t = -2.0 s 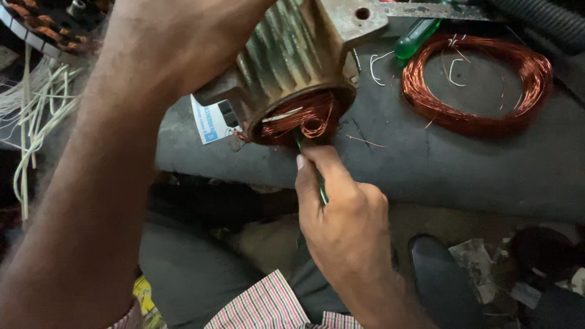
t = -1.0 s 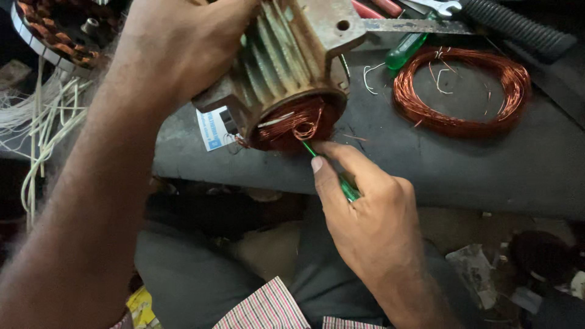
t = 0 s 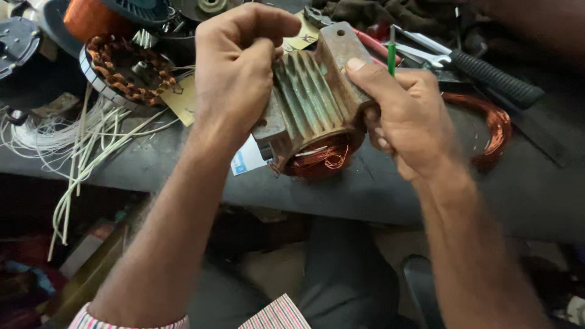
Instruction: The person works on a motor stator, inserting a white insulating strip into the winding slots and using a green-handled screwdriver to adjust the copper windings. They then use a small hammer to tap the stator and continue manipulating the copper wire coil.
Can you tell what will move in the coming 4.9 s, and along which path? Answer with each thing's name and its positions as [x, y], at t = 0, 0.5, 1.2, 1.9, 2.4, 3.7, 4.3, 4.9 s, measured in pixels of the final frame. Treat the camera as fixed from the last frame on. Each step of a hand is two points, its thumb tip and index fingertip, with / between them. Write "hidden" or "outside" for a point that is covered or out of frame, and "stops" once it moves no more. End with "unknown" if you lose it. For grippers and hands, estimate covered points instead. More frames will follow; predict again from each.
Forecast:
rusty finned motor stator with copper windings: [311, 105] [291, 119] [274, 123] [270, 121] [276, 119] [299, 104] [291, 111] [315, 107]
slim green tester screwdriver: [391, 59] [313, 81] [386, 214] [383, 210] [361, 214] [413, 199] hidden hidden
left hand: [265, 40]/[294, 27] [245, 81]/[262, 59] [239, 134]/[227, 117] [239, 135]/[233, 122] [239, 119]/[231, 108] [276, 118]/[198, 55] [249, 113]/[234, 64] [265, 119]/[245, 65]
right hand: [356, 68]/[359, 113] [282, 84]/[319, 109] [381, 217]/[382, 201] [379, 213]/[383, 198] [356, 212]/[359, 195] [387, 194]/[384, 179] [338, 57]/[343, 95] [338, 24]/[340, 56]

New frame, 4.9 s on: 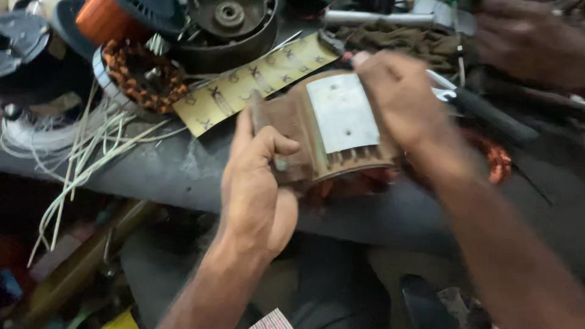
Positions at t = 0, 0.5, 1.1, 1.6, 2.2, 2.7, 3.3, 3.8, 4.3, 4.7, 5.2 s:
rusty finned motor stator with copper windings: [329, 133] [304, 143] [268, 149] [285, 143] [312, 148] [381, 237] [362, 238] [381, 229] [390, 220] [388, 206] [366, 121]
slim green tester screwdriver: hidden hidden hidden hidden hidden [469, 231] [464, 234] [470, 217] hidden hidden hidden
left hand: [287, 146]/[266, 87] [248, 157]/[266, 115] [231, 168]/[241, 143] [238, 167]/[247, 131] [262, 186]/[254, 117] [309, 266]/[270, 240] [257, 272]/[266, 232] [308, 275]/[271, 246] [327, 268]/[311, 224] [324, 242]/[295, 169] [334, 100]/[310, 46]

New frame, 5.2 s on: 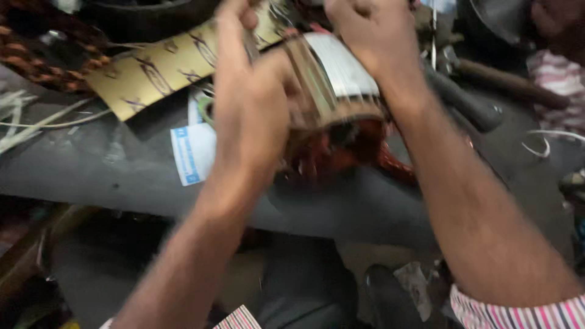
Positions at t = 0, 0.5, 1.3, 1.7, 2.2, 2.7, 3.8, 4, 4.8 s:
rusty finned motor stator with copper windings: [324, 101] [321, 94] [326, 106] [328, 101] [348, 108] [320, 107] [313, 110] stops
slim green tester screwdriver: hidden hidden hidden hidden [476, 224] [282, 314] [261, 308] [282, 277] [203, 32]
left hand: [279, 73]/[251, 3] [272, 52]/outside [297, 211]/[234, 164] [316, 192]/[275, 138] [328, 200]/[321, 134] [312, 196]/[272, 134] [229, 254]/[185, 219] [258, 284]/[249, 254] [235, 45]/[239, 52]

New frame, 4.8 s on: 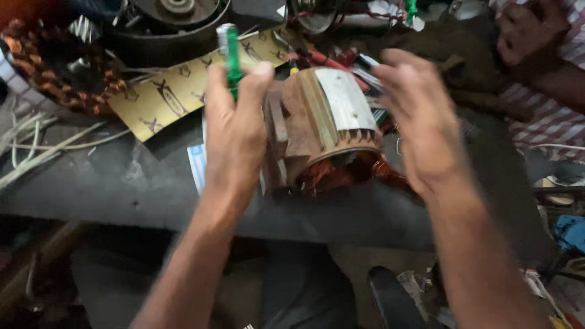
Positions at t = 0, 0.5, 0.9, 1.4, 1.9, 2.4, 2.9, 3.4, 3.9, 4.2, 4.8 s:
rusty finned motor stator with copper windings: [322, 128] [302, 140] [278, 144] [262, 138] stops
slim green tester screwdriver: [232, 66] [259, 31] [230, 34] [180, 66] [191, 324] [265, 250] [298, 230] [302, 225] [306, 235] [313, 231] [313, 234]
small red-tipped hammer with black grip: [375, 66] [375, 66] [375, 66] [403, 85] [405, 87] [461, 108] [452, 198] [451, 206] [417, 240] [420, 250] [421, 257]
left hand: [258, 76]/[257, 81] [265, 51]/[254, 36] [240, 51]/[246, 59] [198, 84]/[199, 42] [218, 305]/[210, 294] [268, 255]/[260, 253] [302, 238]/[296, 233] [303, 231]/[309, 217] [295, 227]/[318, 246] [303, 223]/[329, 239] [297, 226]/[324, 247]
right hand: [409, 67]/[386, 52] [328, 77]/[296, 73] [387, 151]/[383, 134] [403, 91]/[407, 77] [398, 91]/[404, 78] [448, 110]/[462, 76] [457, 209]/[450, 169] [456, 213]/[455, 178] [415, 242]/[424, 199] [416, 250]/[422, 217] [394, 254]/[389, 218]

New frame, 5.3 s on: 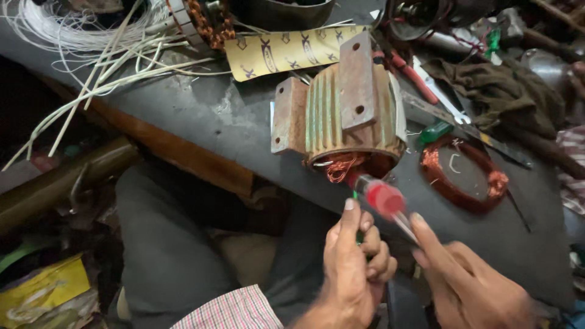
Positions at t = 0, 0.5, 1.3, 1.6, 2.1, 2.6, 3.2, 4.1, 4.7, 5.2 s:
slim green tester screwdriver: [357, 215] [357, 239] [360, 222] [359, 220] [357, 215] [357, 215] [359, 200] [362, 213] [363, 222] [397, 309]
small red-tipped hammer with black grip: [420, 242] [479, 275] [456, 283] [452, 284] [445, 280] [457, 259] [450, 250] [417, 233] [451, 300] [425, 303]
left hand: [346, 202]/[364, 227] [350, 217]/[367, 246] [347, 202]/[366, 231] [347, 199]/[365, 226] [345, 199]/[362, 222] [343, 200]/[363, 224] [349, 200]/[372, 229] [354, 199]/[370, 230] [358, 236]/[370, 265] [393, 328]/[384, 311]
right hand: [419, 252]/[416, 214] [470, 284]/[491, 255] [453, 290]/[468, 264] [448, 288]/[463, 263] [440, 282]/[456, 256] [444, 253]/[456, 226] [443, 258]/[457, 231] [421, 251]/[422, 216] [437, 298]/[450, 271] [406, 299]/[398, 301]

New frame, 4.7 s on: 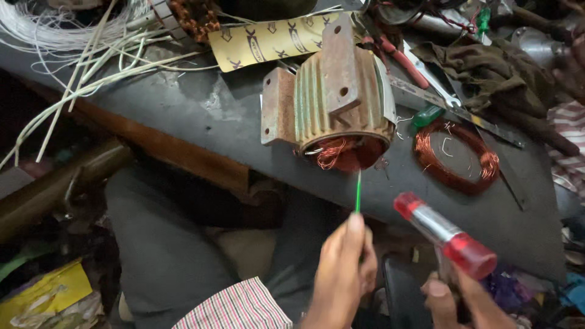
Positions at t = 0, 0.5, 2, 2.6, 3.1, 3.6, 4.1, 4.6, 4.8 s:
slim green tester screwdriver: [357, 208] [394, 291] [417, 279] [408, 277] [334, 249] [344, 197] stops
small red-tipped hammer with black grip: [445, 279] [421, 284] [442, 251] [434, 252] [399, 245] [434, 255] [429, 242] [411, 226] [429, 241]
left hand: [352, 222]/[365, 250] [390, 310]/[381, 293] [348, 214]/[338, 180] [347, 195]/[346, 155] [342, 270]/[350, 269] [347, 206]/[346, 244] [340, 202]/[347, 239] [344, 203]/[351, 239] [349, 204]/[351, 244]
right hand: [432, 278]/[444, 251] [403, 281]/[395, 284] [427, 247]/[414, 263] [417, 249]/[406, 265] [387, 250]/[371, 243] [415, 250]/[401, 248] [416, 246]/[431, 212] [404, 229]/[404, 190] [425, 256]/[434, 218]

